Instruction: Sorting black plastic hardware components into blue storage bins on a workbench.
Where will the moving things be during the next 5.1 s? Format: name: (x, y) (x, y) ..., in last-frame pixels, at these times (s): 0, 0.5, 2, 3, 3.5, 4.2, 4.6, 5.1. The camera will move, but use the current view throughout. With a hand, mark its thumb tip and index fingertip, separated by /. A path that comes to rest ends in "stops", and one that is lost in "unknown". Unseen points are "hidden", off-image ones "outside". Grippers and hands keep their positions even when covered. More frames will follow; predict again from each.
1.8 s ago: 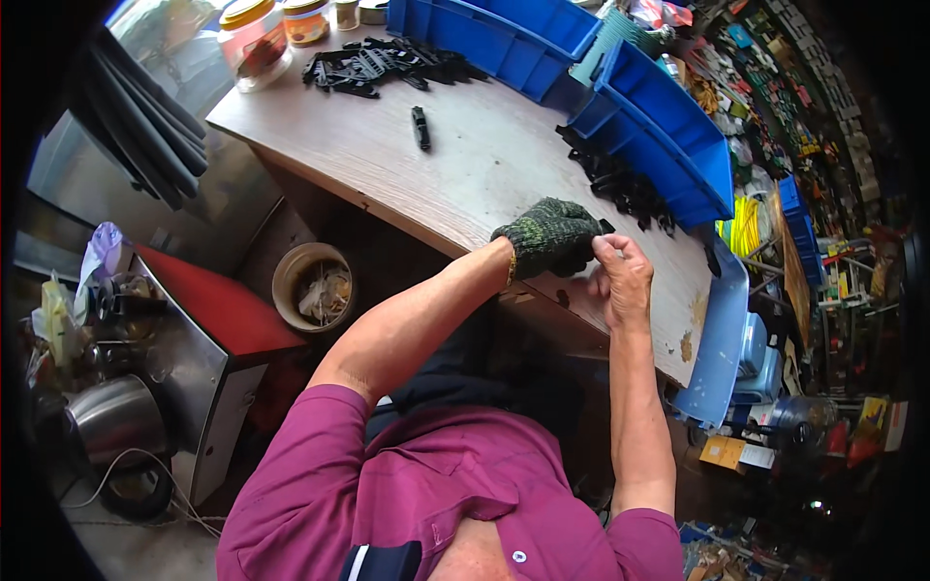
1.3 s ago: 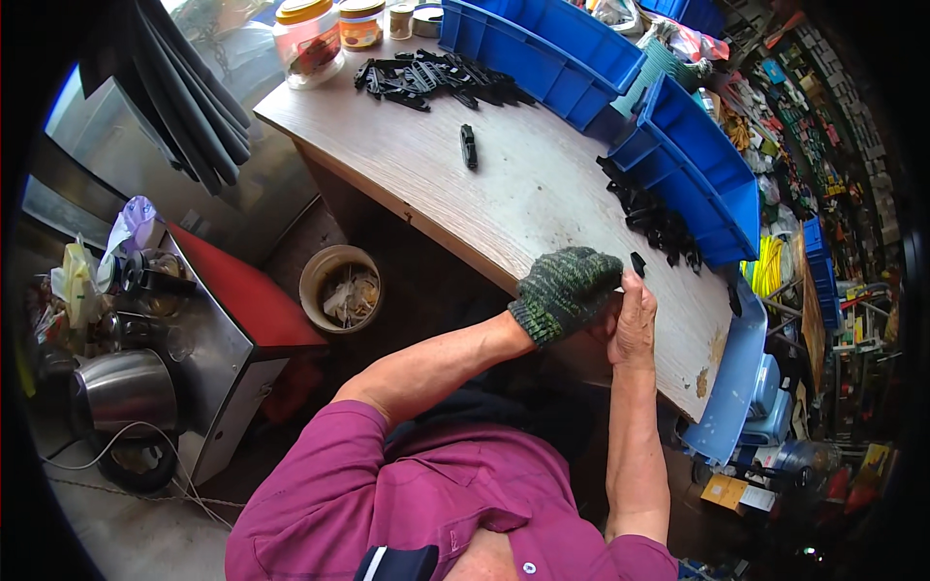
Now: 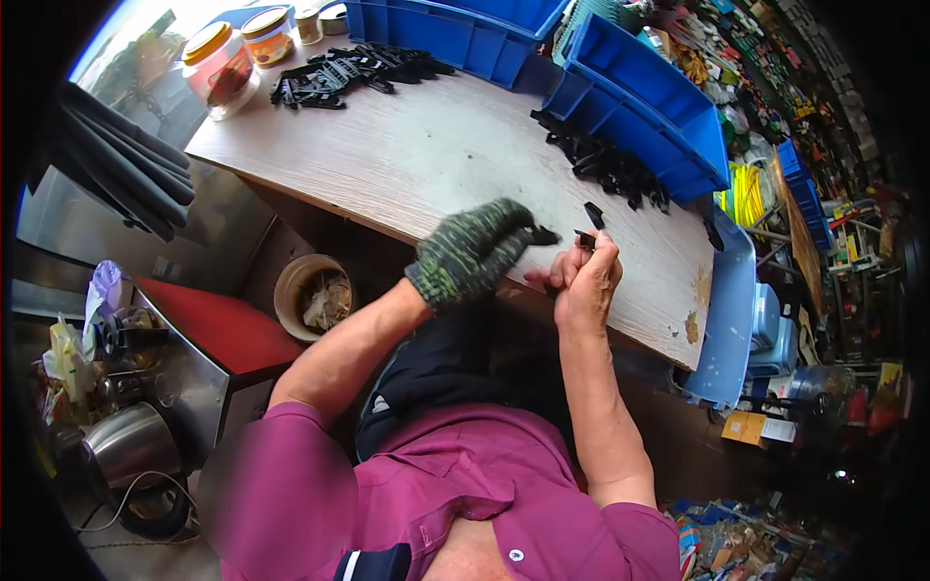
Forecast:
long black plastic clip: (539, 235) (562, 246) hidden hidden hidden hidden hidden hidden
small black plastic cap: (594, 215) (594, 215) (594, 215) (574, 230) (562, 238) (583, 236) (591, 240) (584, 244)
long black plastic clip: hidden hidden (422, 144) (439, 161) (439, 161) (498, 203) (564, 244) (567, 244)
long black plastic clip: hidden hidden (344, 99) (366, 114) stops
left hand: (523, 239)/(525, 220) (553, 236)/(555, 222) (421, 146)/(405, 107) (573, 244)/(565, 210) (530, 231)/(516, 188) (481, 218)/(489, 192) (541, 243)/(544, 223) (556, 244)/(558, 229)
right hand: (606, 231)/(582, 236) (597, 238)/(577, 245) (644, 228)/(645, 239) (577, 221)/(571, 230) (575, 220)/(568, 246) (603, 227)/(583, 247) (608, 234)/(587, 243) (603, 236)/(585, 245)

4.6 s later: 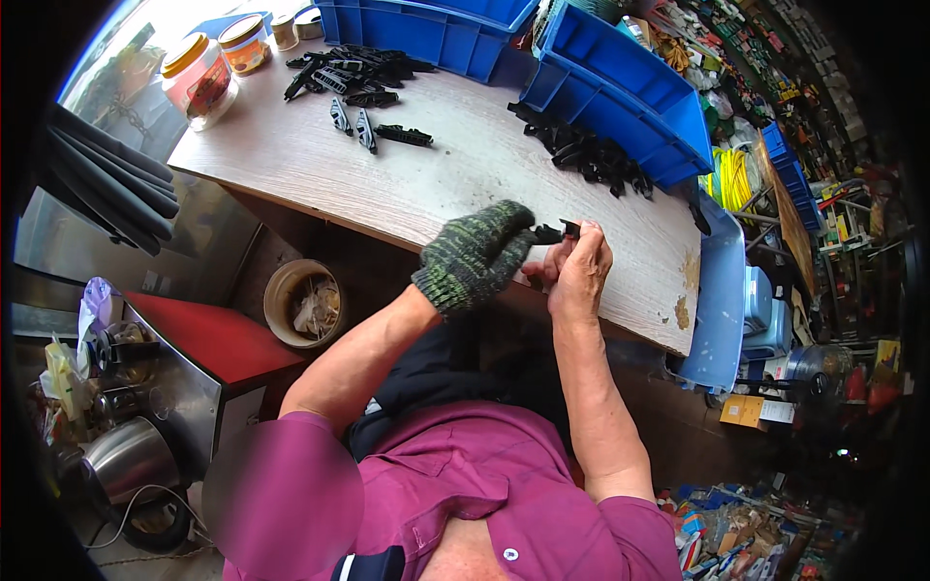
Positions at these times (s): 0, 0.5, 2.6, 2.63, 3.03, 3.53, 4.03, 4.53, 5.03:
long black plastic clip: (403, 135) (403, 135) hidden hidden (500, 197) (483, 194) (483, 194) (529, 221) (567, 240)
small black plastic cap: hidden hidden (638, 196) (637, 196) (632, 194) (591, 214) (585, 222) (579, 230) (576, 239)
left hand: (520, 235)/(522, 214) (536, 234)/(537, 219) (492, 210)/(509, 182) (492, 208)/(508, 181) (489, 201)/(495, 176) (534, 237)/(531, 201) (540, 253)/(541, 231) (513, 229)/(515, 209) (562, 243)/(563, 225)
right hand: (588, 222)/(567, 232) (583, 223)/(565, 234) (645, 186)/(645, 192) (645, 188)/(645, 193) (636, 192)/(642, 201) (597, 208)/(592, 218) (562, 218)/(557, 238) (599, 223)/(581, 241) (592, 233)/(578, 248)

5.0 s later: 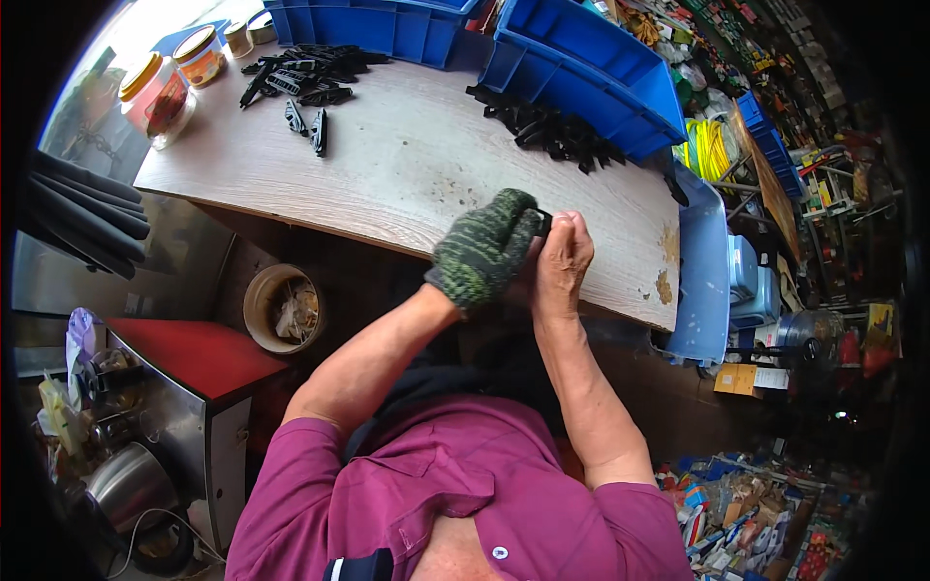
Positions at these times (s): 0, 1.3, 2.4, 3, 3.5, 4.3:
long black plastic clip: (320, 132) (320, 132) hidden (425, 144) (427, 149) (431, 158)
long black plastic clip: (295, 118) (295, 118) (337, 111) (361, 108) stops
small black plastic cap: hidden hidden hidden (591, 170) (597, 175) (534, 208)
left hand: (534, 226)/(534, 207) (547, 232)/(545, 211) (372, 154)/(402, 127) (402, 145)/(411, 122) (458, 160)/(434, 141) (523, 222)/(514, 181)
right hand: (566, 214)/(552, 229) (573, 217)/(562, 232) (624, 180)/(622, 194) (593, 158)/(596, 176) (594, 162)/(601, 175) (549, 202)/(544, 216)

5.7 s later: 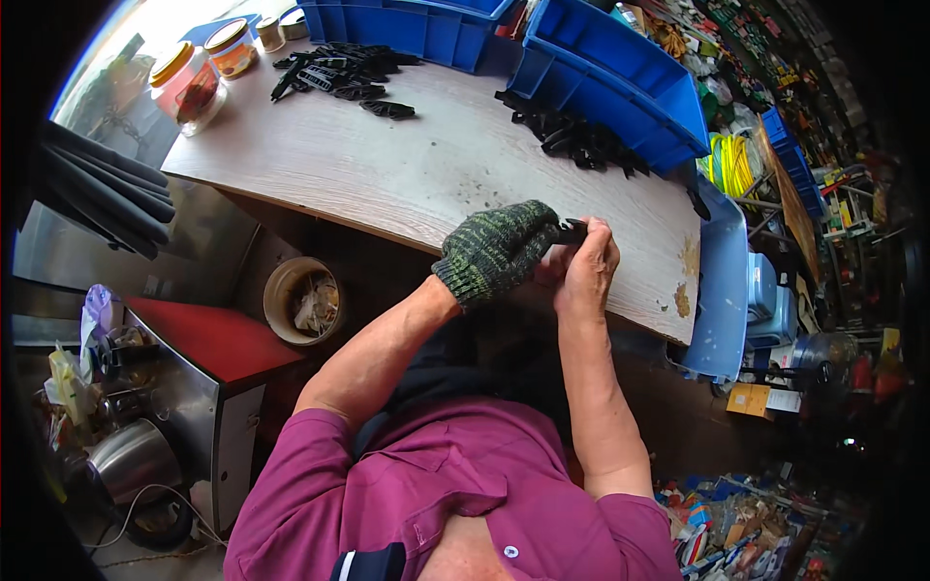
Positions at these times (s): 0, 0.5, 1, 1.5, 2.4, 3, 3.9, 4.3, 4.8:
long black plastic clip: (559, 232) (581, 229) (601, 226) (617, 224) hidden hidden hidden hidden hidden
long black plastic clip: (387, 109) (387, 109) (387, 109) hidden hidden (453, 144) (436, 140) (436, 140) (482, 174)
small black plastic cap: (577, 228) (596, 229) (614, 229) (631, 230) hidden hidden hidden hidden hidden
small black plastic cap: hidden hidden hidden hidden (630, 170) (621, 176) hidden hidden (541, 208)
left hand: (542, 239)/(545, 221) (569, 237)/(569, 207) (563, 229)/(565, 205) (425, 133)/(430, 107) (462, 154)/(476, 122) (450, 131)/(450, 108) (543, 219)/(536, 185) (540, 223)/(532, 204) (477, 174)/(469, 138)
right hand: (597, 218)/(575, 222) (602, 224)/(593, 247) (593, 226)/(582, 245) (648, 220)/(632, 239) (632, 160)/(635, 170) (632, 175)/(635, 180) (551, 185)/(548, 196) (554, 189)/(549, 201) (552, 191)/(549, 221)

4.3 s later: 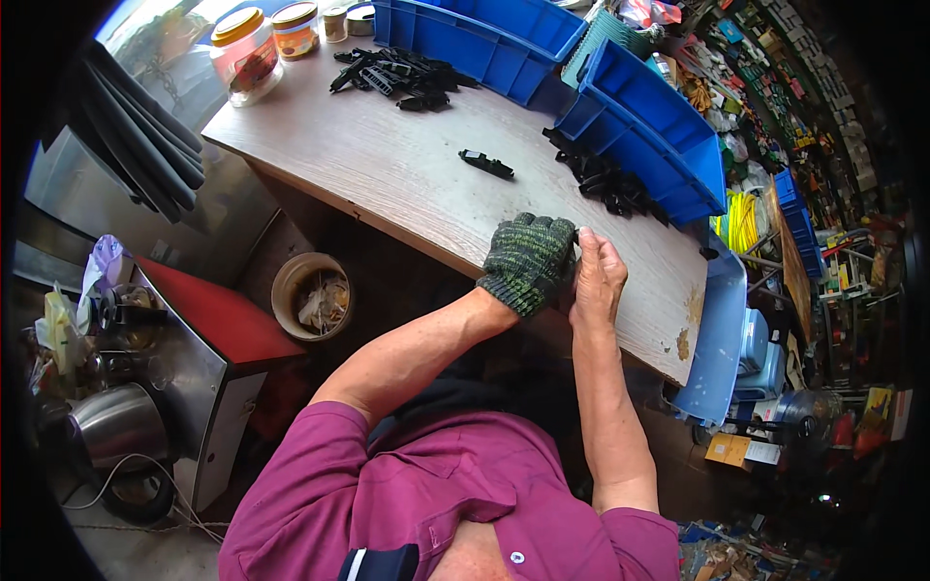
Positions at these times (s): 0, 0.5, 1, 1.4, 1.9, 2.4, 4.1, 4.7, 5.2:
long black plastic clip: (487, 164) (526, 203) (565, 247) (575, 251) (648, 272) (694, 288) hidden hidden hidden
long black plastic clip: hidden hidden hidden hidden hidden hidden (504, 180) (516, 182) (594, 265)
small black plastic cap: hidden (572, 243) (599, 247) (589, 252) hidden hidden hidden hidden hidden
left hand: (569, 256)/(565, 237) (520, 202)/(519, 167) (553, 245)/(557, 224) (568, 242)/(568, 228) (591, 262)/(587, 242) (433, 110)/(437, 91) (598, 246)/(600, 230) (511, 181)/(504, 158) (577, 264)/(581, 251)
right hand: (587, 227)/(579, 237) (585, 229)/(577, 255) (614, 244)/(598, 258) (609, 246)/(592, 254) (613, 255)/(603, 271) (714, 288)/(700, 294) (609, 251)/(597, 256) (614, 244)/(601, 265) (625, 254)/(608, 271)

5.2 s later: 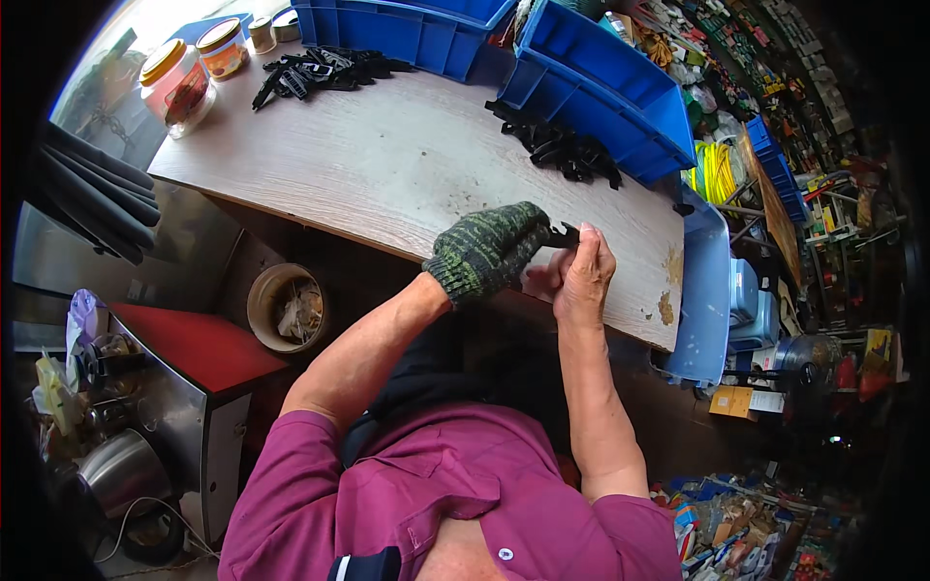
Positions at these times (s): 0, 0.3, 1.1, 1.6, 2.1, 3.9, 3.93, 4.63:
long black plastic clip: (555, 238) (561, 237) (575, 233) hidden hidden hidden hidden hidden
long black plastic clip: hidden hidden hidden (456, 159) (470, 163) (548, 229) (548, 229) hidden
small black plastic cap: (571, 234) (578, 235) (593, 237) hidden hidden hidden hidden hidden
small black plastic cap: hidden hidden hidden hidden (618, 186) (562, 227) (562, 227) hidden
left hand: (535, 240)/(539, 225) (565, 241)/(567, 221) (335, 92)/(338, 71) (442, 162)/(448, 148) (462, 164)/(462, 140) (544, 230)/(544, 212) (551, 232)/(552, 212) (569, 236)/(566, 214)
right hand: (588, 222)/(572, 242) (592, 228)/(582, 244) (609, 225)/(595, 243) (653, 200)/(653, 211) (619, 178)/(621, 188) (581, 222)/(568, 236) (584, 224)/(571, 240) (592, 234)/(584, 255)

